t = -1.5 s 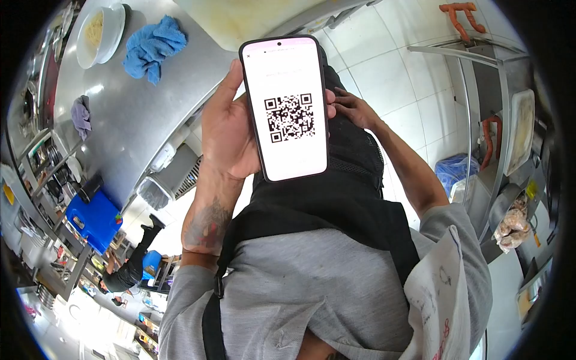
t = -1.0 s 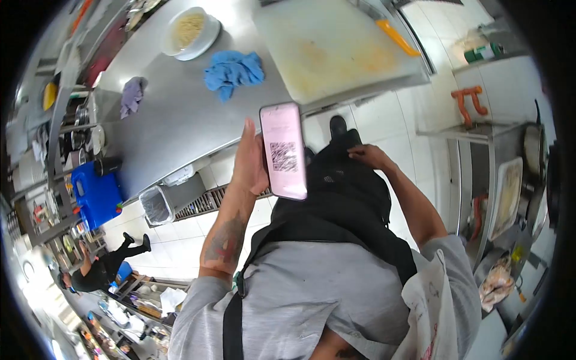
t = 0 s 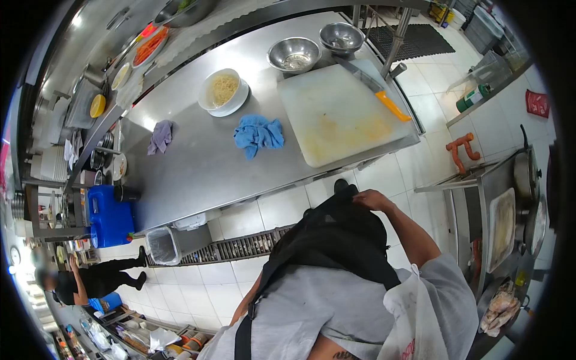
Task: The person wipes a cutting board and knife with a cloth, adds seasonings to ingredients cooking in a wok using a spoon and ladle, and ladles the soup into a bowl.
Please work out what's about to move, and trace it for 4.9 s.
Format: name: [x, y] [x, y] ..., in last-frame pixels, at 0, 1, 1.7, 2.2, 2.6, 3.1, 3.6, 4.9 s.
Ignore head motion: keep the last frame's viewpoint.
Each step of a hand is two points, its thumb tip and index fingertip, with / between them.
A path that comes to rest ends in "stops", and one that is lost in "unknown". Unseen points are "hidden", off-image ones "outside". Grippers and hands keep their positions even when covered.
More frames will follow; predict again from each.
blue cloth: [257, 134] [257, 134] [257, 134] [257, 134] [257, 134] [268, 133] [291, 151] [420, 168]
left hand: [270, 267]/[271, 263] [278, 230]/[281, 228] [325, 226]/[319, 232] [315, 213]/[317, 220] [305, 208]/[309, 214] [260, 130]/[253, 117] [289, 163]/[291, 150] [421, 162]/[419, 152]
right hand: [354, 202]/[355, 200] [360, 236]/[363, 220] [363, 231]/[358, 223] [387, 232]/[382, 221] [377, 242]/[379, 227] [399, 193]/[396, 191] [386, 225]/[387, 219] [452, 208]/[452, 204]

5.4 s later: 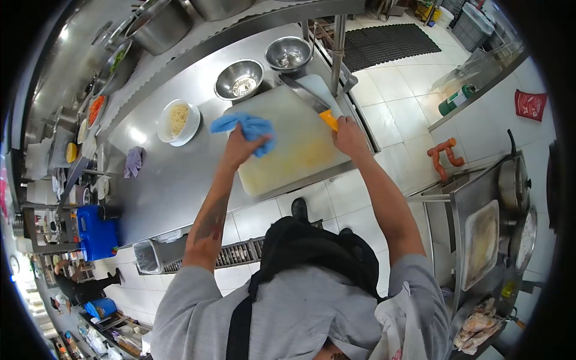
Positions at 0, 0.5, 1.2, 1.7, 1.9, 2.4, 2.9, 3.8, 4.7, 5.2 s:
blue cloth: [247, 130] [362, 145] [392, 121] [340, 100] [256, 112] [205, 169] [216, 176] [216, 176] [216, 176] hidden
knife with orange handle: [315, 103] [421, 190] [398, 175] [375, 183] [361, 179] [305, 153] [287, 127] [287, 127] [287, 127] hidden
left hand: [261, 132]/[252, 125] [359, 156]/[362, 140] [402, 129]/[402, 123] [347, 101]/[351, 97] [257, 112]/[259, 105] [213, 180]/[189, 168] [192, 151]/[191, 151] [166, 128]/[161, 135] [408, 108]/[398, 102] [409, 47]/[403, 47]
right hand: [336, 130]/[343, 122] [418, 198]/[415, 199] [404, 235]/[413, 223] [396, 257]/[404, 242] [379, 255]/[386, 240] [315, 190]/[313, 192] [330, 178]/[331, 173] [400, 244]/[402, 242] [483, 136]/[481, 132] [462, 95]/[463, 98]

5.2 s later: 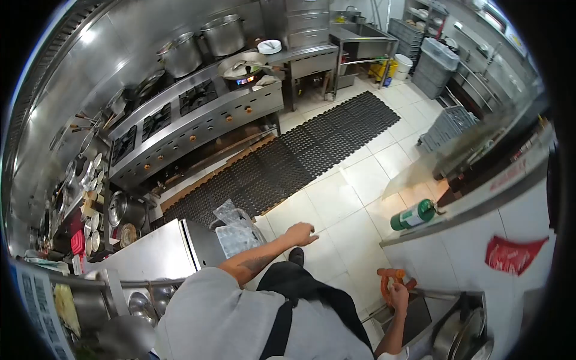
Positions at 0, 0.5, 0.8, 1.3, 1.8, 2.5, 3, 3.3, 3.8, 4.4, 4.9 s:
long steel ladle: [261, 67] [261, 67] [261, 67] [258, 62] [271, 56] [269, 53] [273, 56] [290, 51] [352, 38] [350, 43] [270, 50]
left hand: [317, 238]/[311, 233] [276, 165]/[271, 168] [248, 192]/[248, 197] [240, 78]/[250, 85] [242, 66]/[245, 68] [234, 99]/[240, 106] [237, 129]/[240, 136] [244, 122]/[246, 126] [255, 107]/[257, 111] [268, 115]/[264, 122] [250, 109]/[251, 115]
right hand: [391, 286]/[394, 284] [367, 161]/[371, 163] [300, 74]/[301, 69] [269, 59]/[269, 56] [280, 52]/[282, 52] [277, 47]/[277, 46] [279, 46]/[278, 50] [300, 43]/[297, 49] [354, 38]/[352, 39] [347, 41]/[348, 43] [283, 46]/[281, 44]

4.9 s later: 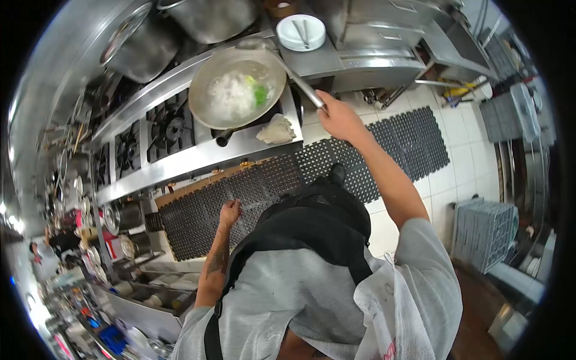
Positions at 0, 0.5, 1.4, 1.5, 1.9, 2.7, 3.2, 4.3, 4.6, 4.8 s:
long steel ladle: [292, 76] [255, 96] [267, 106] [267, 106] [267, 106] [267, 106] [267, 106] [267, 106] [260, 101] [264, 92]
left hand: [240, 200]/[241, 206] [268, 263]/[269, 265] [254, 254]/[253, 246] [255, 256]/[255, 248] [255, 254]/[256, 247] [262, 246]/[265, 243] [267, 234]/[268, 233] [254, 237]/[256, 241] [253, 219]/[252, 224] [242, 221]/[243, 224]
right hand: [321, 111]/[320, 92] [282, 125]/[284, 103] [346, 176]/[346, 184] [363, 198]/[358, 202] [370, 250]/[368, 248] [325, 194]/[327, 188] [346, 204]/[348, 198] [369, 179]/[374, 175] [297, 137]/[300, 115] [283, 132]/[287, 126]

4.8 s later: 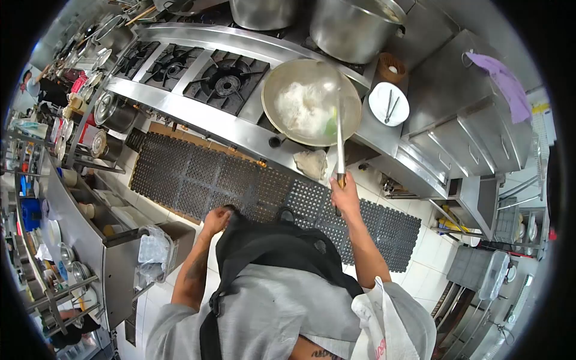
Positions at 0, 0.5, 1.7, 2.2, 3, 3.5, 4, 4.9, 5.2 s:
long steel ladle: [339, 135] [204, 85] [92, 85] [84, 81] [167, 102] [205, 172] [221, 114] [190, 129] [209, 173]
sauce bottle with yellow label: hidden hidden [69, 113] [71, 103] [117, 58] [224, 51] [158, 52] [183, 43] [216, 54]
left hand: [231, 213]/[228, 214] [140, 192]/[142, 195] [70, 110]/[66, 111] [77, 101]/[72, 101] [122, 63]/[127, 47] [228, 65]/[239, 47] [168, 57]/[181, 44] [189, 55]/[201, 38] [223, 64]/[231, 50]
right hand: [330, 179]/[335, 176] [196, 134]/[200, 132] [87, 104]/[89, 102] [73, 107]/[77, 105] [138, 137]/[148, 134] [168, 193]/[178, 192] [190, 148]/[196, 144] [162, 148]/[173, 148] [174, 183]/[185, 182]

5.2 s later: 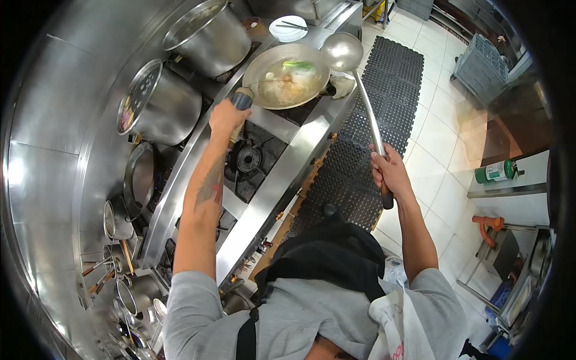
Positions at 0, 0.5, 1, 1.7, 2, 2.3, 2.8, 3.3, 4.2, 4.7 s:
long steel ladle: [368, 110] [296, 125] [163, 289] outside outside outside outside outside outside outside
sauce bottle with yellow label: [238, 112] [171, 234] [201, 358] outside stops
small metal spoon: [182, 323] [182, 323] [182, 323] [182, 323] [171, 325] [173, 323] [179, 320] [167, 335] [169, 345] [190, 342]
left hand: [248, 114]/[233, 107] [179, 225]/[164, 220] [197, 355]/outside outside outside outside outside outside outside outside
right hand: [373, 154]/[371, 149] [305, 152]/[302, 146] [192, 302]/[189, 295] [181, 323]/[182, 316] [168, 326]/[168, 324] [167, 319]/[170, 318] [172, 315]/[175, 315] [160, 329]/[163, 329] [165, 343]/[167, 342] [184, 339]/[186, 339]

